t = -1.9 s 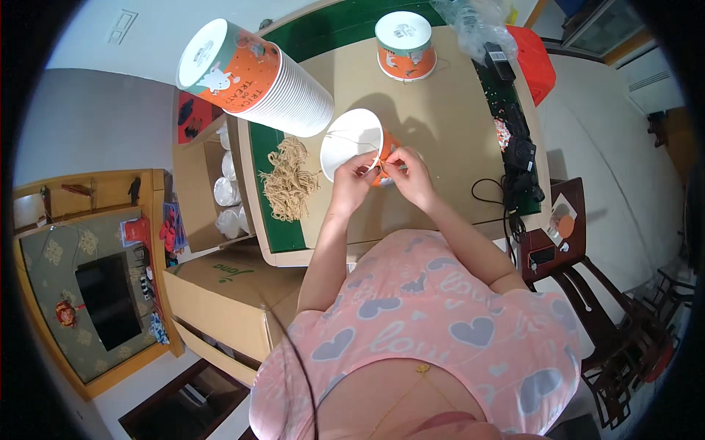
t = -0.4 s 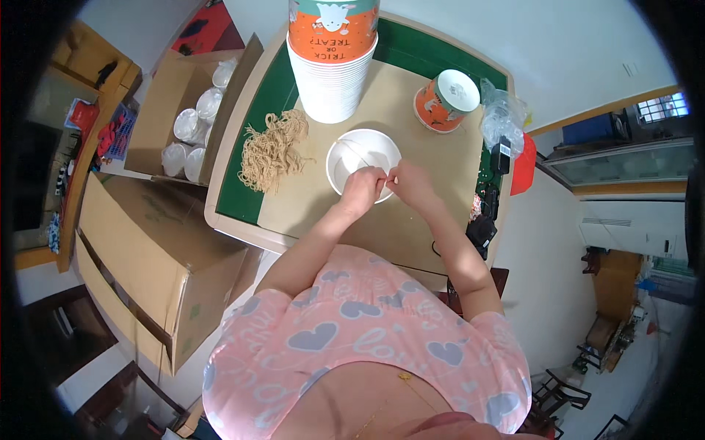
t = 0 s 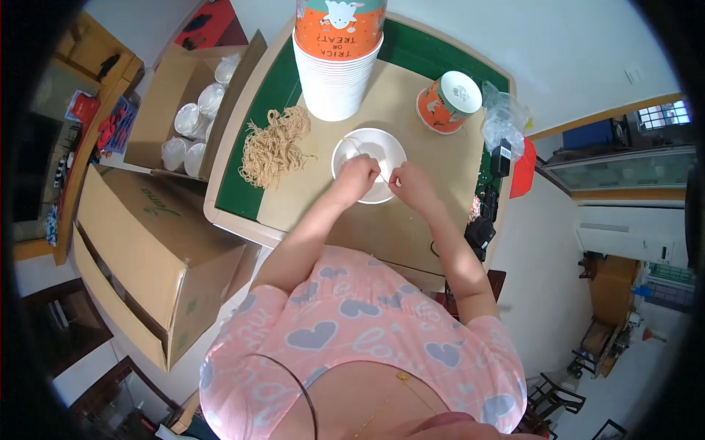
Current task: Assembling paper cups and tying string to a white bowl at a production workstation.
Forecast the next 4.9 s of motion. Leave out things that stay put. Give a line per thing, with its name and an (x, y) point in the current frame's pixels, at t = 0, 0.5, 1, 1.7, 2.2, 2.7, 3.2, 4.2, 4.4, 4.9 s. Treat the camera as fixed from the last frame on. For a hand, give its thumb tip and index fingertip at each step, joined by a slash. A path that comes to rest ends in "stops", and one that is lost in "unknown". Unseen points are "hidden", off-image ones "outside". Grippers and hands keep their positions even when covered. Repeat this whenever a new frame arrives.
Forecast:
piece of tan twine: (359, 153) (368, 157) (365, 157) (388, 179) (390, 179) (386, 176) (393, 178) (386, 180) (386, 179) (379, 177)
left hand: (372, 175)/(373, 175) (392, 192)/(389, 180) (388, 188)/(387, 180) (387, 182)/(387, 182) (385, 181)/(385, 180) (378, 188)/(386, 185) (389, 174)/(390, 177) (385, 178)/(385, 178) (385, 176)/(386, 177) (374, 174)/(374, 174)
right hand: (393, 185)/(395, 183) (392, 177)/(394, 176) (394, 178)/(394, 174) (402, 173)/(401, 164) (400, 169)/(401, 168) (397, 176)/(398, 176) (398, 178)/(400, 177) (392, 181)/(394, 181) (392, 181)/(395, 181) (385, 184)/(388, 178)

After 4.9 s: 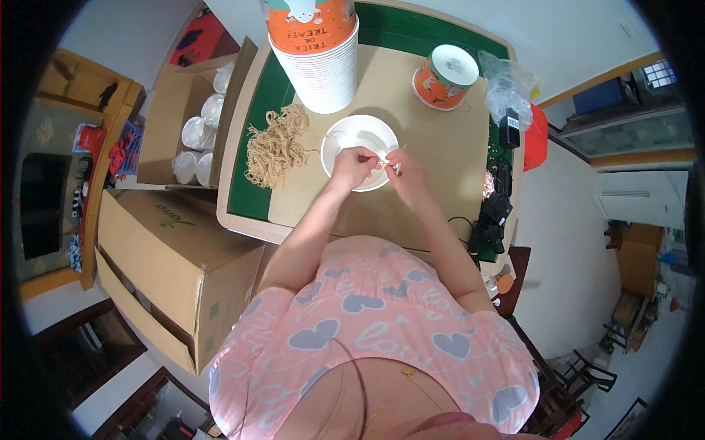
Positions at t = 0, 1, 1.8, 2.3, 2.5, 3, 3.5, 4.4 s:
orange paper cup with white interior: (359, 152) (357, 152) (356, 160) (356, 162) (356, 162) (357, 174) (368, 197) (379, 186)
piece of tan twine: (381, 163) (376, 161) (378, 158) (379, 160) (382, 161) (393, 167) (397, 169) (378, 147)
left hand: (375, 160)/(376, 160) (371, 157)/(371, 159) (375, 158)/(377, 161) (375, 158)/(375, 163) (378, 161)/(378, 166) (389, 170)/(387, 173) (389, 169)/(390, 173) (342, 148)/(347, 160)
right hand: (388, 169)/(390, 162) (383, 167)/(386, 162) (385, 162)/(386, 162) (386, 164)/(386, 162) (387, 167)/(387, 162) (398, 171)/(402, 170) (403, 173)/(407, 172) (409, 152)/(411, 150)

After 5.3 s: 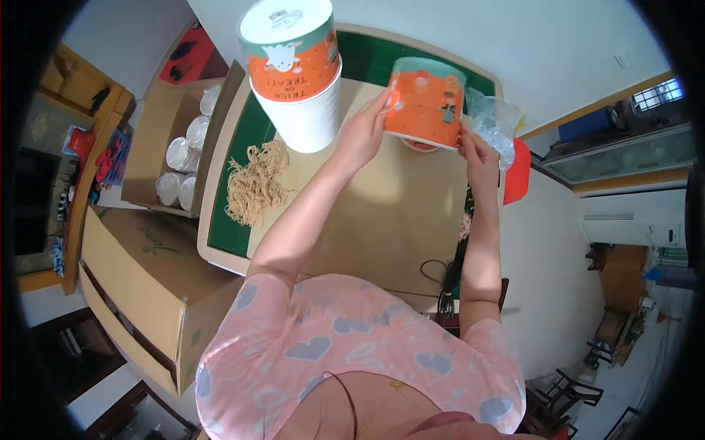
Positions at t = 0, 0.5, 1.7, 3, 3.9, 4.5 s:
orange paper cup with white interior: (425, 104) (440, 105) (430, 119) stops
orange paper cup with white interior: (291, 49) (291, 49) (295, 47) (370, 211) stops
piece of tan twine: (386, 140) (400, 116) hidden hidden hidden hidden
piece of tan twine: hidden hidden hidden (259, 195) (206, 150) (332, 273)
left hand: (384, 117)/(388, 95) (412, 143)/(425, 121) (288, 61)/(244, 27) (264, 194)/(262, 194) (203, 146)/(207, 147) (302, 280)/(300, 278)
right hand: (464, 136)/(457, 126) (465, 121)/(464, 111) (344, 94)/(343, 53) (400, 225)/(411, 208) (387, 242)/(381, 231) (371, 248)/(360, 256)

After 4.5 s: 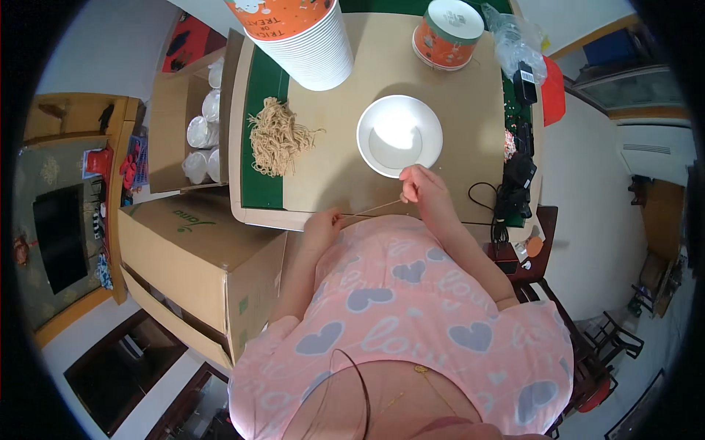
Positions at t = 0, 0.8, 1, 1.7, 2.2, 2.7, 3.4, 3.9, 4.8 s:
orange paper cup with white interior: (400, 135) (408, 135) (371, 133) (376, 125) (376, 125) (376, 125) (374, 129) (371, 130) (375, 124)
piece of tan twine: (374, 208) (414, 186) (416, 162) (396, 187) (396, 188) (400, 184) (401, 144) (401, 140) (410, 148)
left hand: (345, 222)/(342, 220) (360, 146)/(373, 137) (388, 173)/(385, 170) (387, 175)/(379, 197) (394, 184)/(390, 195) (393, 187)/(394, 183) (379, 144)/(382, 136) (386, 148)/(393, 134) (405, 150)/(411, 138)
right hand: (412, 171)/(401, 183) (420, 185)/(417, 192) (421, 167)/(415, 175) (405, 195)/(404, 198) (402, 190)/(402, 191) (403, 185)/(404, 185) (408, 150)/(409, 149) (406, 143)/(409, 142) (413, 147)/(416, 145)

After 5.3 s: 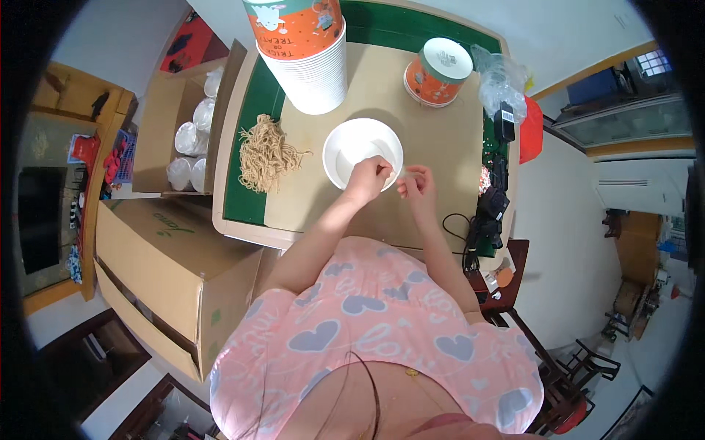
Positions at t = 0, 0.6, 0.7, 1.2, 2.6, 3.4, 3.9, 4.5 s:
orange paper cup with white interior: (362, 155) (357, 158) (357, 158) (357, 170) (363, 165) (361, 167) (368, 176) (362, 170)
piece of tan twine: (398, 174) (391, 170) (390, 170) (390, 172) (398, 172) (386, 179) (389, 189) (397, 187)
left hand: (387, 170)/(388, 169) (384, 171)/(383, 170) (385, 171)/(382, 169) (387, 168)/(388, 172) (395, 176)/(396, 178) (386, 171)/(385, 177) (393, 182)/(389, 197) (395, 192)/(394, 187)
right hand: (404, 176)/(406, 168) (392, 174)/(393, 156) (391, 174)/(392, 156) (394, 174)/(395, 169) (400, 171)/(401, 170) (394, 180)/(396, 177) (392, 192)/(395, 186) (404, 189)/(404, 189)

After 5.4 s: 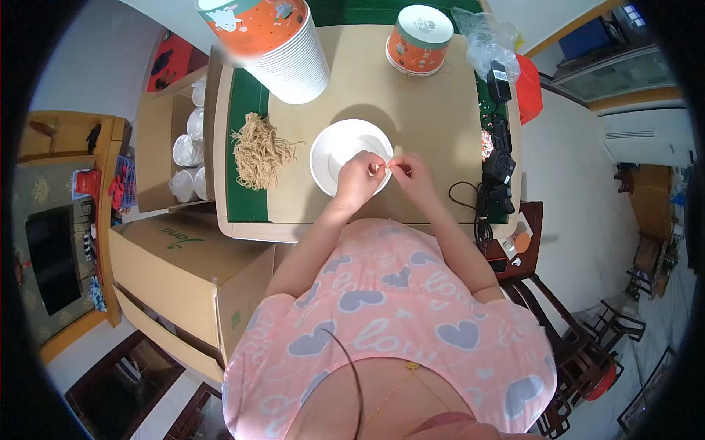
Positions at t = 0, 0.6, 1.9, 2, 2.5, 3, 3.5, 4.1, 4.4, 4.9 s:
orange paper cup with white interior: (351, 157) (351, 157) (339, 157) (339, 156) (341, 155) (348, 152) (352, 146) (352, 142) (347, 141) (363, 146)
piece of tan twine: (386, 165) (386, 165) (370, 161) (369, 160) (370, 160) (370, 161) (372, 160) (381, 160) (382, 161) (396, 154)
left hand: (383, 167)/(380, 165) (385, 167)/(383, 165) (367, 160)/(369, 161) (364, 158)/(365, 159) (364, 157)/(364, 157) (365, 156)/(366, 156) (365, 152)/(364, 155) (374, 163)/(372, 162) (373, 163)/(373, 162) (323, 150)/(325, 148)
right hand: (392, 167)/(392, 165) (392, 166)/(391, 165) (376, 166)/(376, 157) (375, 164)/(376, 159) (375, 161)/(378, 156) (377, 162)/(379, 160) (378, 162)/(381, 159) (386, 161)/(389, 158) (389, 165)/(393, 162) (409, 156)/(411, 154)

